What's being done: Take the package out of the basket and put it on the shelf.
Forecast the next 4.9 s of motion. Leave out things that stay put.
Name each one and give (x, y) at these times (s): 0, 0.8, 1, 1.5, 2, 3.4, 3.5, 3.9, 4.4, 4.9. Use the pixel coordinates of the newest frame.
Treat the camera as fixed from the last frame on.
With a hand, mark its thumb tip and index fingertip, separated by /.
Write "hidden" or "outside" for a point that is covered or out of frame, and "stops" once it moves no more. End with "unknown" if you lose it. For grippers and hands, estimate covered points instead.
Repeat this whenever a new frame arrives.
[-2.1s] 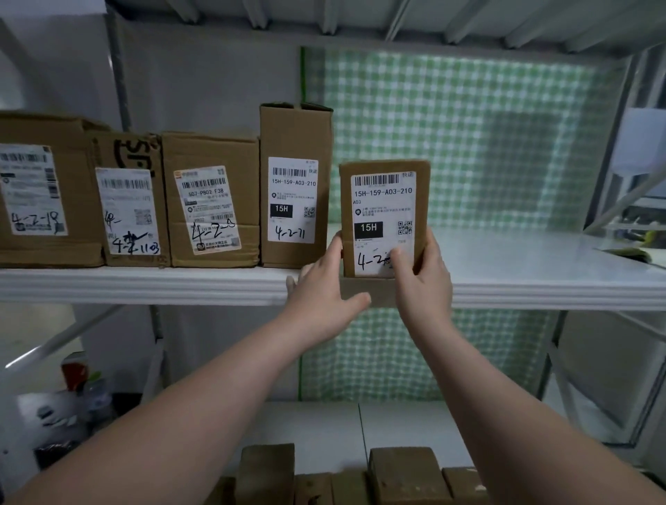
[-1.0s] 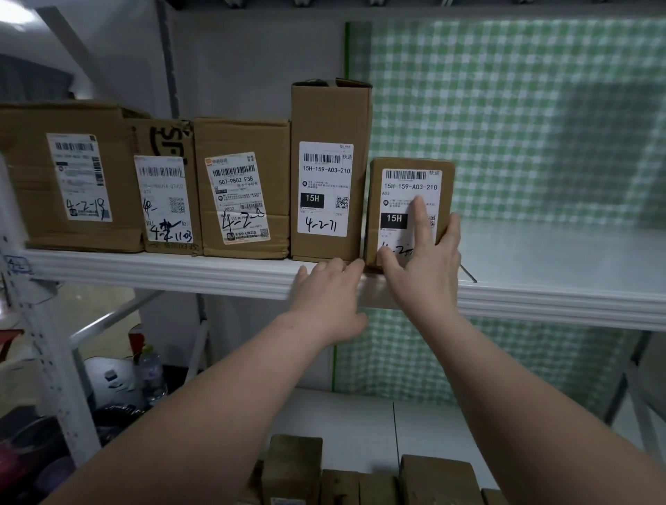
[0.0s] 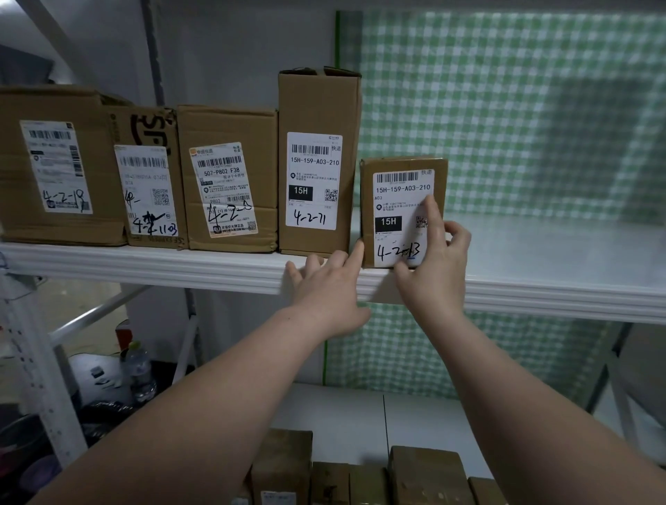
left hand: (372, 305)/(359, 233) (362, 313)/(349, 247) (363, 315)/(349, 246) (258, 431)/(261, 387) unknown
right hand: (401, 258)/(432, 193) (375, 248)/(429, 200) (371, 249)/(427, 204) (289, 373)/(290, 377) unknown

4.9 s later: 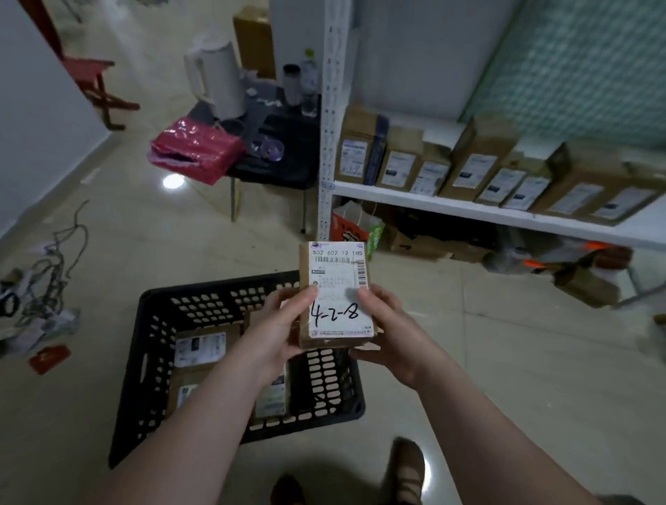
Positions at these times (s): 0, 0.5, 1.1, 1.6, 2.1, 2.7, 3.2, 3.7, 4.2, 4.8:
small taped box marked 4-2-8: (336, 294) (641, 240) outside outside outside outside outside outside outside outside
left hand: (321, 293)/(312, 289) (656, 251)/(542, 222) outside outside outside outside outside outside outside outside/(659, 62)
right hand: (354, 293)/(360, 286) (636, 239)/(583, 244) outside outside outside outside outside outside outside outside

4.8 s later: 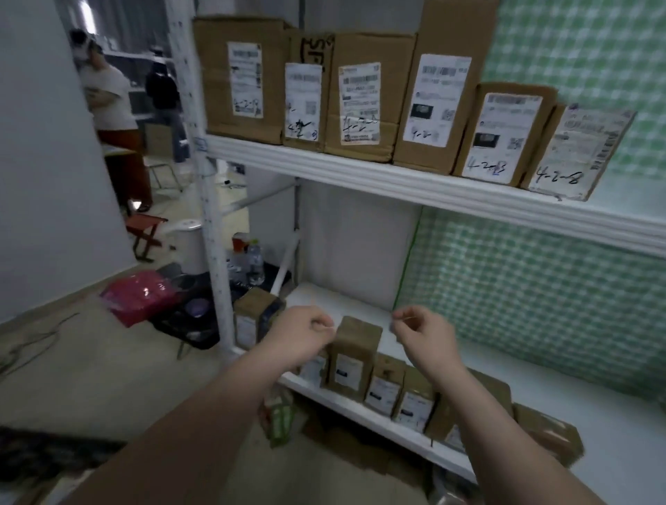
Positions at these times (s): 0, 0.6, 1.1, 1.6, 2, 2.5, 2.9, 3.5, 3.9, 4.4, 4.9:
narrow taped box marked 4-3-1: hidden (92, 503) (92, 503) (92, 503) outside outside outside (9, 472) outside outside outside
left hand: (336, 331)/(338, 326) outside outside outside outside outside outside outside/(9, 459) outside outside outside/(493, 470)
right hand: (393, 318)/(388, 317) outside outside outside/(76, 499) outside/(106, 478) outside/(3, 487) outside/(49, 407) (6, 461)/(40, 440) outside/(195, 497) outside outside

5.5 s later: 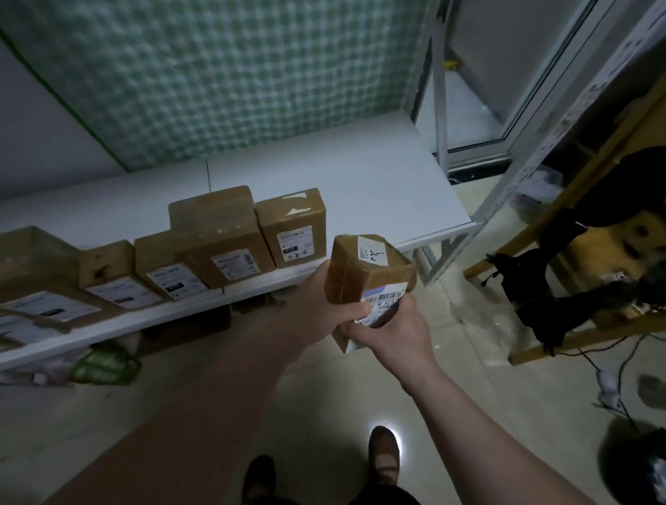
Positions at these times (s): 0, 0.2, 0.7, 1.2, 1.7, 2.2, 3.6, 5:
narrow taped box marked 4-3-1: (369, 286) (412, 257) (376, 236) (354, 228) (348, 226) (344, 221) (281, 305) hidden
left hand: (377, 311)/(368, 269) (400, 278)/(380, 256) (331, 298)/(323, 282) (325, 288)/(317, 265) (328, 290)/(320, 269) (327, 290)/(321, 268) outside outside
right hand: (341, 323)/(379, 295) (383, 294)/(417, 272) (359, 263)/(387, 246) (338, 253)/(366, 237) (348, 256)/(361, 238) (346, 248)/(351, 237) (223, 481)/(220, 487) outside

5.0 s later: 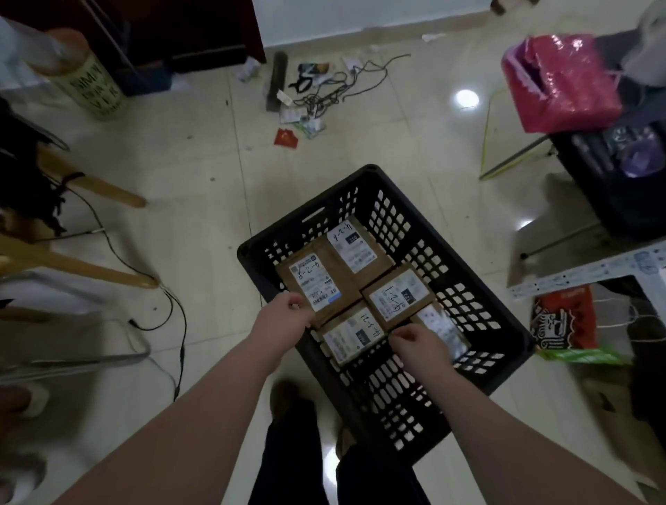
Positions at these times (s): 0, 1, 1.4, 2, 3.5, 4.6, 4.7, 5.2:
large brown box marked 4-2-9: (316, 280) (316, 284) (330, 278) (394, 294) (499, 266) hidden hidden hidden
left hand: (313, 306)/(309, 297) (313, 272)/(316, 271) (318, 267)/(323, 270) (379, 285)/(381, 281) (508, 227)/(470, 185) unknown
right hand: (391, 335)/(388, 334) (340, 280)/(343, 283) (353, 249)/(353, 256) (397, 253)/(428, 264) (652, 225)/outside unknown

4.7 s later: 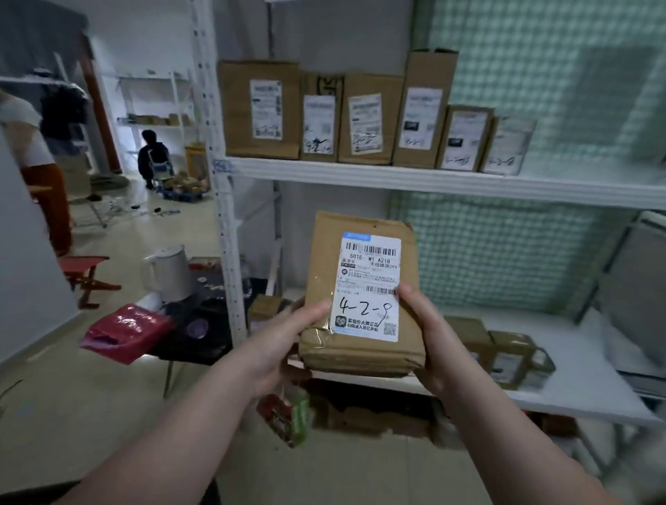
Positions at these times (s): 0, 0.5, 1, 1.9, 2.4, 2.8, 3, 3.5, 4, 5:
large brown box marked 4-2-9: (364, 293) (562, 201) (609, 110) (599, 127) (581, 127) (575, 127) (574, 127) (582, 126) (588, 132) hidden
left hand: (338, 302)/(336, 304) (548, 208)/(497, 204) (575, 129)/(551, 131) (539, 168)/(529, 173) (527, 172)/(521, 165) (527, 172)/(521, 163) (526, 172)/(521, 161) (528, 188)/(524, 165) (491, 253)/(487, 251) outside
right hand: (392, 287)/(385, 289) (585, 206)/(541, 221) (620, 116)/(605, 122) (559, 161)/(621, 120) (549, 159)/(603, 121) (544, 159)/(598, 122) (541, 159)/(592, 123) (557, 166)/(593, 133) (513, 235)/(513, 238) outside

